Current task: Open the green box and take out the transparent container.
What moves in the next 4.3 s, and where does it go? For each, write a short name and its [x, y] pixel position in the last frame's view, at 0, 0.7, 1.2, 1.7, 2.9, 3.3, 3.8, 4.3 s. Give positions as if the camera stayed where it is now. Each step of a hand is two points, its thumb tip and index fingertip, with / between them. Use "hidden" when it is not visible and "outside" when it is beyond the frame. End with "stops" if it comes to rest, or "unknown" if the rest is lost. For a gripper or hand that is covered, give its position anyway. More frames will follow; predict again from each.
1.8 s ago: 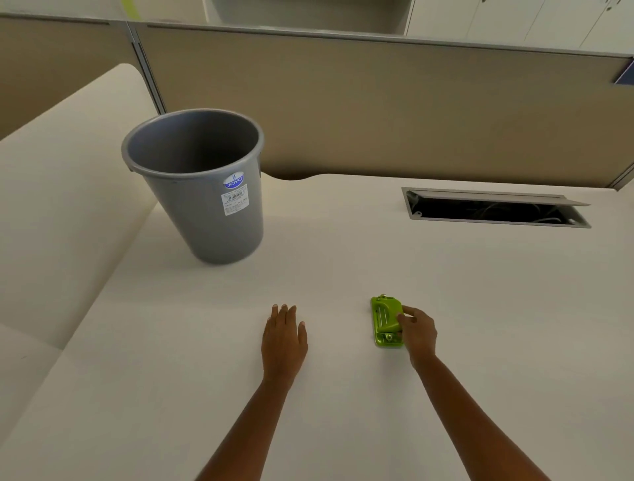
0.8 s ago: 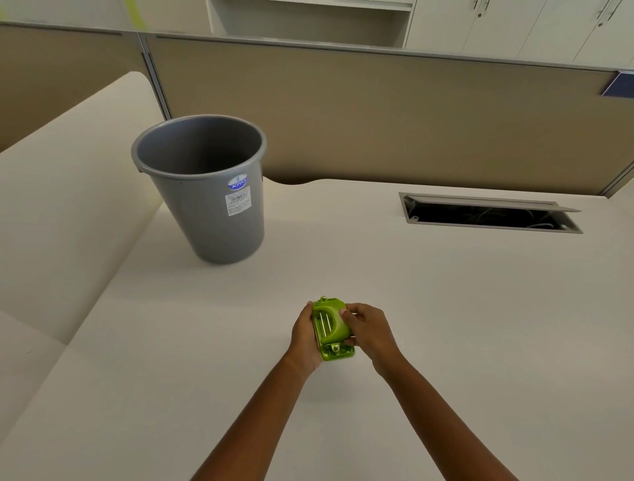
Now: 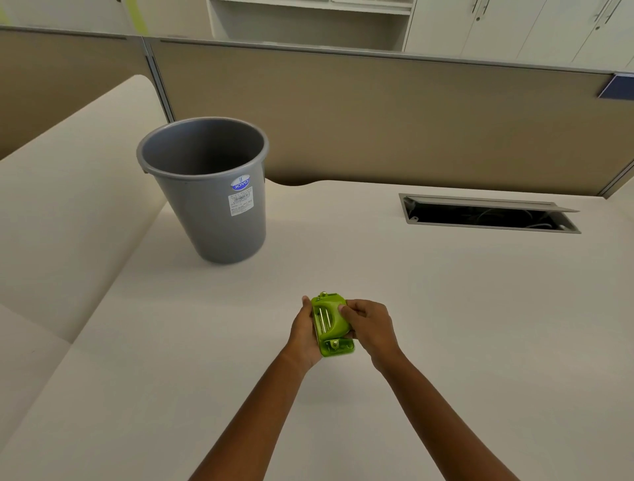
green hole punch: [332, 324] [332, 330] [330, 331] [319, 302] [324, 285] [324, 285] [329, 294] [347, 303]
left hand: [306, 297]/[338, 304] [313, 301]/[344, 312] [311, 301]/[338, 313] [291, 286]/[326, 282] [295, 280]/[318, 267] [293, 278]/[320, 265] [301, 280]/[328, 271] [321, 284]/[352, 283]
right hand: [341, 306]/[333, 306] [345, 298]/[344, 317] [345, 302]/[340, 313] [344, 311]/[336, 318] [333, 315]/[330, 307] [330, 321]/[329, 307] [330, 332]/[328, 313] [343, 292]/[348, 299]

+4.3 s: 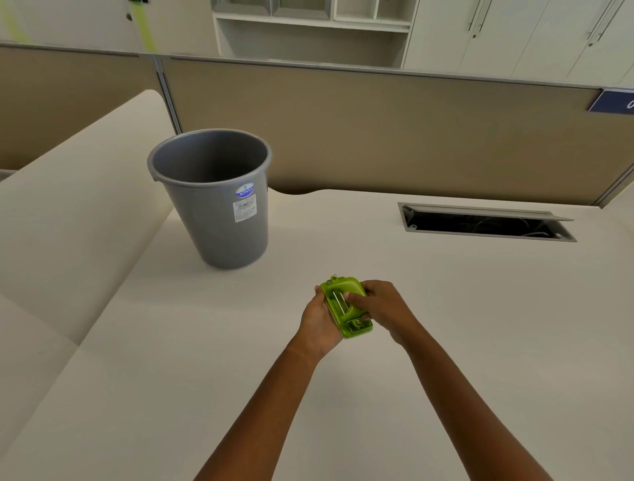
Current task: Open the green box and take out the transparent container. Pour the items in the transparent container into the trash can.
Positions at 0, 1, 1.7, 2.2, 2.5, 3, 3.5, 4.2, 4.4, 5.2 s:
green hole punch: [346, 305] [346, 295] [353, 283] [343, 294] [342, 294] [349, 284] [371, 279] [385, 276] [384, 302] [380, 335]
left hand: [321, 288]/[350, 286] [326, 290]/[356, 288] [328, 286]/[355, 283] [318, 277]/[346, 270] [319, 281]/[343, 275] [318, 276]/[350, 267] [321, 274]/[346, 268] [311, 278]/[339, 274] [302, 278]/[332, 275] [301, 279]/[332, 280]
right hand: [342, 295]/[346, 302] [349, 279]/[354, 293] [358, 266]/[357, 279] [343, 279]/[346, 288] [344, 278]/[344, 287] [360, 271]/[355, 278] [375, 294]/[364, 281] [400, 268]/[391, 274] [396, 290]/[396, 303] [388, 323]/[386, 334]

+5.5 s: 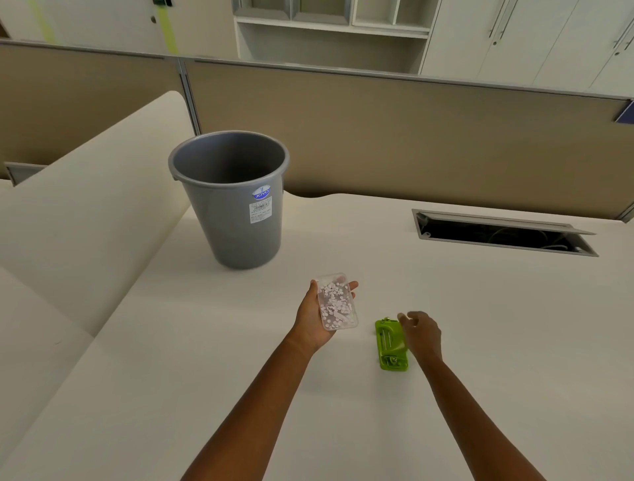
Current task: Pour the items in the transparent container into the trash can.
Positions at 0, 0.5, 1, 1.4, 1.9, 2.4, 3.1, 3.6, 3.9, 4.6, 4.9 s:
transparent plastic tray: [336, 301] [332, 294] [321, 267] [301, 196] [263, 151] [232, 160] [240, 178] [248, 158] [251, 156] [243, 171] [273, 135]
white paper punch scraps: [336, 303] [332, 296] [321, 270] [301, 199] [264, 152] [235, 167] hidden hidden hidden hidden hidden
left hand: [315, 282]/[345, 281] [313, 274]/[342, 275] [300, 255]/[322, 258] [210, 193]/[194, 201] [191, 148]/[162, 142] [193, 172]/[166, 154] [195, 173]/[166, 158] [193, 175]/[164, 159] [193, 174]/[164, 160] [193, 173]/[169, 160] [193, 165]/[169, 157]
right hand: [401, 315]/[406, 318] [351, 306]/[340, 303] [334, 278]/[329, 277] [316, 207]/[317, 206] [275, 162]/[278, 161] [254, 158]/[248, 162] [255, 169]/[240, 166] [268, 164]/[266, 155] [278, 164]/[268, 153] [269, 162]/[258, 152] [290, 155]/[291, 146]

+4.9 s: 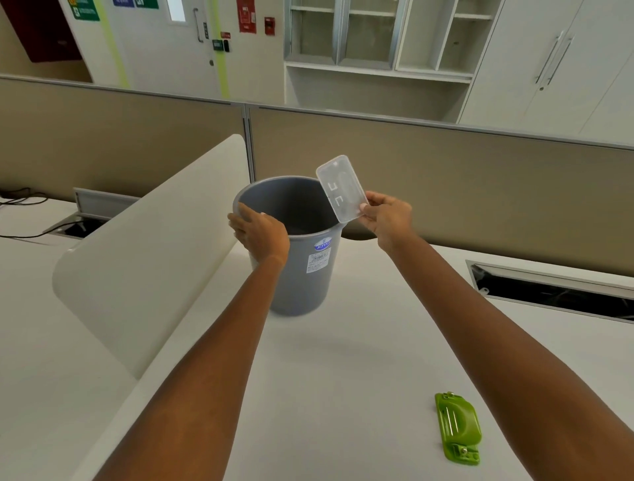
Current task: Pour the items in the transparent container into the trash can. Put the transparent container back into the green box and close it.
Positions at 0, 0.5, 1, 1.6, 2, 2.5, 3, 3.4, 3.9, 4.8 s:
green hole punch: [459, 427] [459, 427] [459, 427] [459, 427] [460, 430] [439, 383] [431, 384] [430, 384] [431, 386] [427, 392]
transparent plastic tray: [342, 188] [388, 260] [397, 340] [398, 373] [399, 376] [402, 382] hidden hidden hidden hidden
left hand: [258, 213]/[235, 204] [326, 281]/[298, 272] [377, 333]/[399, 333] [383, 357]/[405, 354] [383, 360]/[409, 359] [393, 368]/[421, 371] [402, 363]/[430, 369] [400, 367]/[429, 372] [424, 363]/[439, 371] [408, 373]/[436, 389]
right hand: [359, 210]/[359, 199] [398, 283]/[399, 276] [410, 368]/[408, 350] [466, 403]/[463, 392] [466, 410]/[464, 413] [448, 367]/[440, 365] [440, 369]/[435, 371] [441, 366]/[436, 369] [447, 354]/[431, 362] [444, 355]/[430, 359]

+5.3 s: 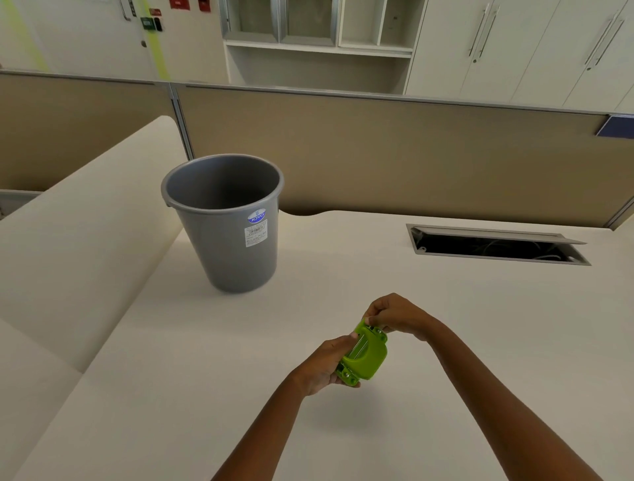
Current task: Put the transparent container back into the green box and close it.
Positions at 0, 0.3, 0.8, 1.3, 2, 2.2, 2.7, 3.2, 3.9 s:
green hole punch: [364, 354] [363, 357] [331, 314] [337, 312] [335, 306] [338, 305] [341, 316] [364, 336] [393, 357]
left hand: [355, 334]/[372, 343] [355, 336]/[371, 348] [318, 302]/[339, 298] [327, 305]/[341, 298] [331, 310]/[341, 302] [336, 311]/[346, 303] [336, 317]/[343, 304] [350, 336]/[360, 329] [319, 348]/[308, 323]
right hand: [368, 321]/[363, 323] [369, 321]/[365, 324] [358, 321]/[352, 327] [360, 331]/[353, 331] [345, 333]/[340, 328] [349, 333]/[347, 332] [373, 325]/[369, 318] [374, 334]/[370, 330] [403, 358]/[401, 352]

